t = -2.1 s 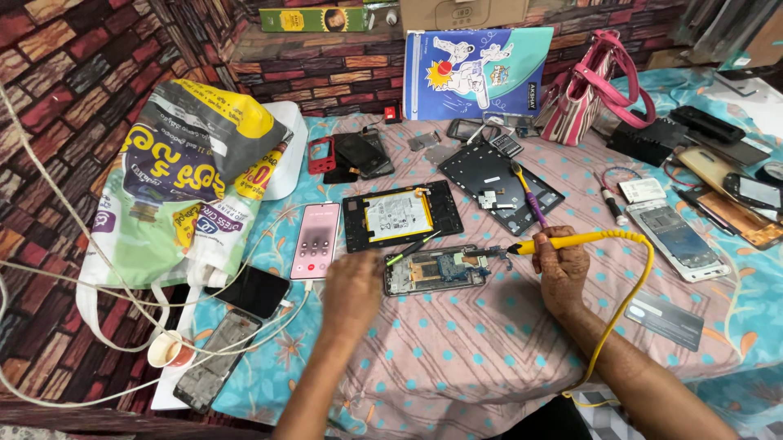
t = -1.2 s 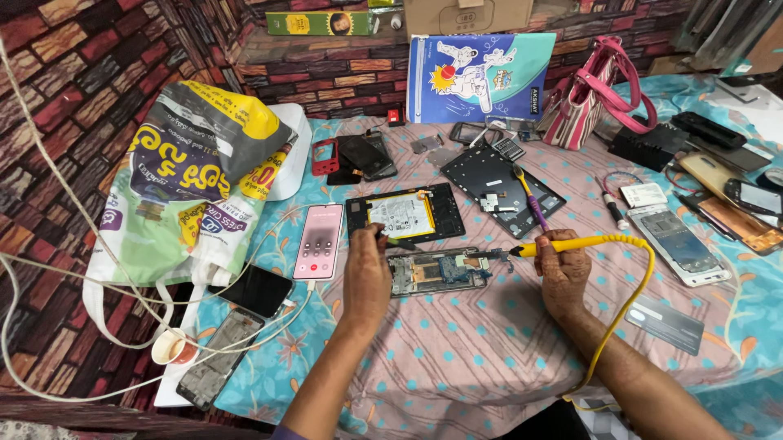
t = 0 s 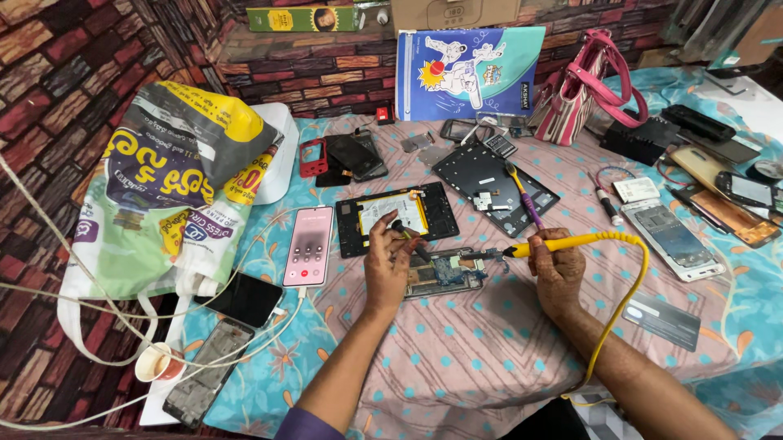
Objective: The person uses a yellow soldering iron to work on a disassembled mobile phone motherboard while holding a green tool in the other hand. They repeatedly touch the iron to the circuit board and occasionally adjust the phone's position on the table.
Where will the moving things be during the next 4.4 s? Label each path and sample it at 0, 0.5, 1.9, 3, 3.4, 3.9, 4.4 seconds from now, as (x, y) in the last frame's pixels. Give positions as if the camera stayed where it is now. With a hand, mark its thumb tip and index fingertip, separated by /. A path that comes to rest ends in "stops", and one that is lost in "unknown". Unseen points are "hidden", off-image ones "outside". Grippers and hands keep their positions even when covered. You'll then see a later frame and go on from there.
yellow soldering iron: (533, 248) (533, 251) (517, 253) (507, 249) stops
green-handled tweezers: (409, 237) (412, 239) (416, 242) (423, 245) stops
left hand: (414, 242)/(395, 215) (418, 243)/(404, 221) (419, 254)/(410, 227) (420, 259)/(417, 227) stops
right hand: (537, 241)/(536, 242) (535, 245)/(536, 243) (515, 251)/(511, 251) (506, 248)/(502, 246) stops

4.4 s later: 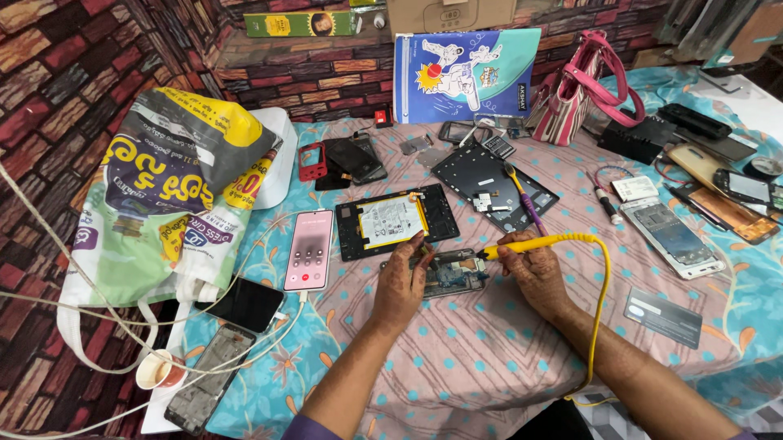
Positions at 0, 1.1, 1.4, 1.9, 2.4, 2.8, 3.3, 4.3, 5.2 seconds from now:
yellow soldering iron: (505, 249) (511, 250) (512, 249) (509, 251) (519, 244) (520, 239) (519, 247) (513, 255) (510, 256)
green-handled tweezers: (425, 251) (424, 250) (424, 250) (426, 252) (429, 255) (421, 252) (409, 242) (415, 244) (424, 248)
left hand: (422, 264)/(419, 235) (425, 263)/(421, 237) (424, 264)/(421, 240) (424, 265)/(420, 247) (428, 269)/(425, 247) (420, 264)/(416, 236) (410, 254)/(398, 225) (419, 252)/(409, 228) (422, 260)/(419, 233)
right hand: (503, 250)/(500, 245) (510, 250)/(507, 246) (510, 250)/(508, 245) (508, 251)/(504, 247) (520, 243)/(516, 239) (519, 244)/(518, 235) (521, 246)/(520, 245) (509, 253)/(508, 265) (508, 255)/(504, 255)

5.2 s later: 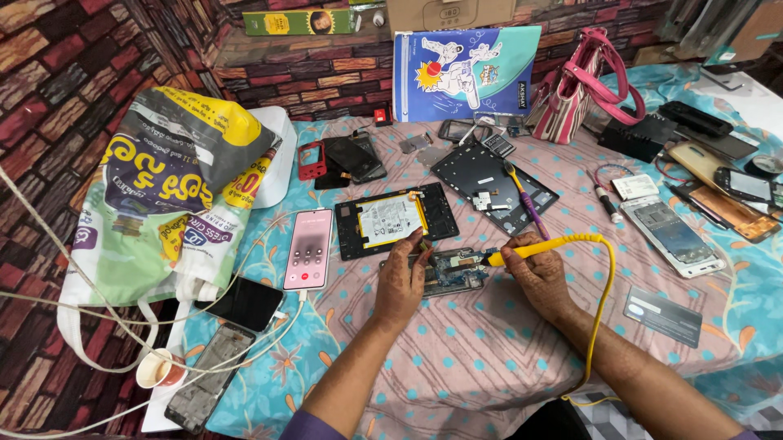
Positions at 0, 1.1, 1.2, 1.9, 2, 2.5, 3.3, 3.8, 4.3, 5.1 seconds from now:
yellow soldering iron: (510, 255) (513, 251) (514, 251) (526, 245) (530, 243) (538, 236) (544, 233) stops
green-handled tweezers: (423, 247) (426, 249) (427, 250) (413, 242) (416, 245) (439, 250) (456, 248) (453, 246) (467, 247) (466, 245)
left hand: (422, 259)/(418, 232) (426, 263)/(421, 237) (430, 264)/(423, 237) (418, 257)/(400, 220) (424, 258)/(404, 224) (445, 260)/(434, 237) (458, 258)/(453, 234) (450, 255)/(447, 231) (457, 257)/(468, 230) (452, 256)/(464, 229)
right hand: (508, 254)/(504, 254) (511, 250)/(509, 251) (512, 249)/(510, 249) (527, 240)/(527, 239) (532, 238)/(532, 237) (541, 230)/(542, 232) (548, 228)/(548, 228) stops

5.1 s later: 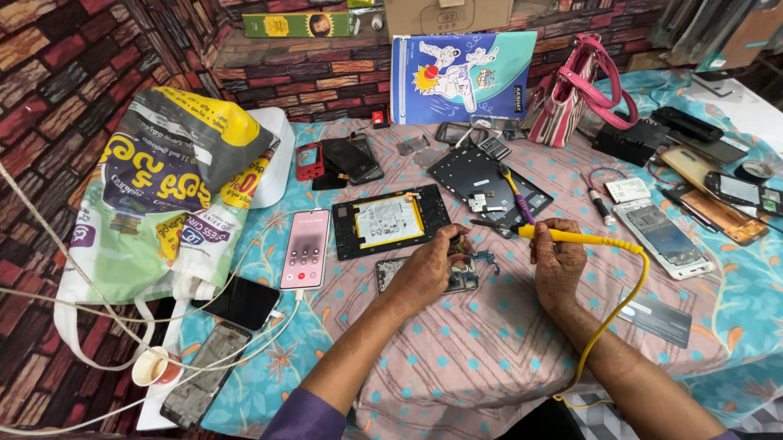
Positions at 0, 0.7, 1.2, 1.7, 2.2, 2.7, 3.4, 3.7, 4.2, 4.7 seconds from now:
yellow soldering iron: (538, 233) (539, 235) (540, 234) (541, 235) (540, 235) (518, 251) (509, 257) (507, 257) (505, 259) (500, 259)
green-handled tweezers: (461, 246) (464, 246) (467, 249) (470, 252) (437, 239) (397, 248) (402, 249) (402, 249) (407, 251) (409, 254)
blue phone motherboard: (464, 268) (464, 270) (470, 270) (468, 271) (446, 272) stops
left hand: (448, 257)/(459, 230) (456, 252)/(471, 228) (465, 253)/(493, 226) (454, 258)/(489, 229) (430, 252)/(437, 220) (406, 252)/(386, 221) (410, 259)/(397, 221) (412, 259)/(399, 222) (411, 263)/(404, 224) (413, 263)/(406, 226)
right hand: (541, 228)/(541, 228) (541, 229)/(541, 229) (543, 229)/(542, 230) (543, 229)/(544, 230) (544, 229)/(544, 229) (521, 246)/(520, 246) (508, 254)/(505, 260) (506, 255)/(502, 256) (501, 257)/(497, 257) (496, 259)/(492, 258)

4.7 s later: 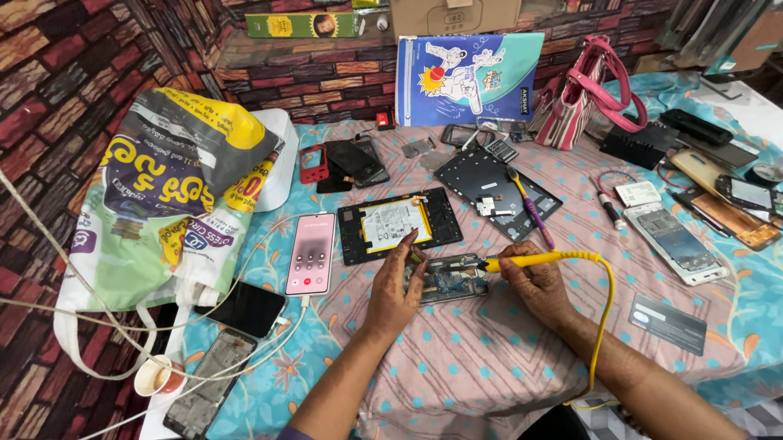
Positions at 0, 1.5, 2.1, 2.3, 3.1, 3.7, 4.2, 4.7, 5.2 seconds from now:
left hand: (421, 268)/(414, 230) (420, 270)/(415, 232) (420, 268)/(413, 232) (420, 269)/(413, 232) (420, 272)/(414, 232) (416, 267)/(402, 232) (419, 264)/(398, 226) (419, 265)/(402, 227) (418, 266)/(405, 228)
right hand: (504, 264)/(499, 262) (505, 265)/(502, 261) (510, 264)/(507, 257) (509, 265)/(508, 260) (507, 264)/(505, 261) (521, 255)/(518, 251) (519, 256)/(514, 257) (514, 258)/(509, 259) (507, 262)/(503, 263)

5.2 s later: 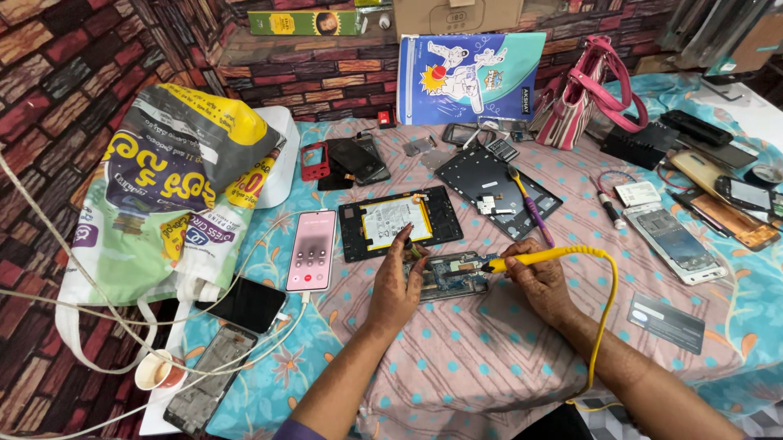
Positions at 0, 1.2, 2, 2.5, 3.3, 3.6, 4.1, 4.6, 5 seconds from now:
yellow soldering iron: (511, 262) (535, 243) (546, 239) (556, 235) stops
blue phone motherboard: (456, 275) (456, 275) (472, 276) (496, 265) (485, 272) (481, 275) (480, 275) (454, 275) (467, 273)
left hand: (421, 263)/(409, 226) (419, 259)/(405, 228) (452, 276)/(468, 253) (496, 270)/(486, 254) (473, 265)/(478, 256) (469, 265)/(475, 260) (464, 260)/(475, 252) (436, 282)/(428, 256) (453, 288)/(455, 257)
right hand: (510, 260)/(506, 261) (542, 239)/(536, 237) (556, 232)/(550, 232) (568, 229)/(564, 228) (569, 230)/(564, 228) (568, 230)/(563, 228) (565, 230)/(559, 228) stops

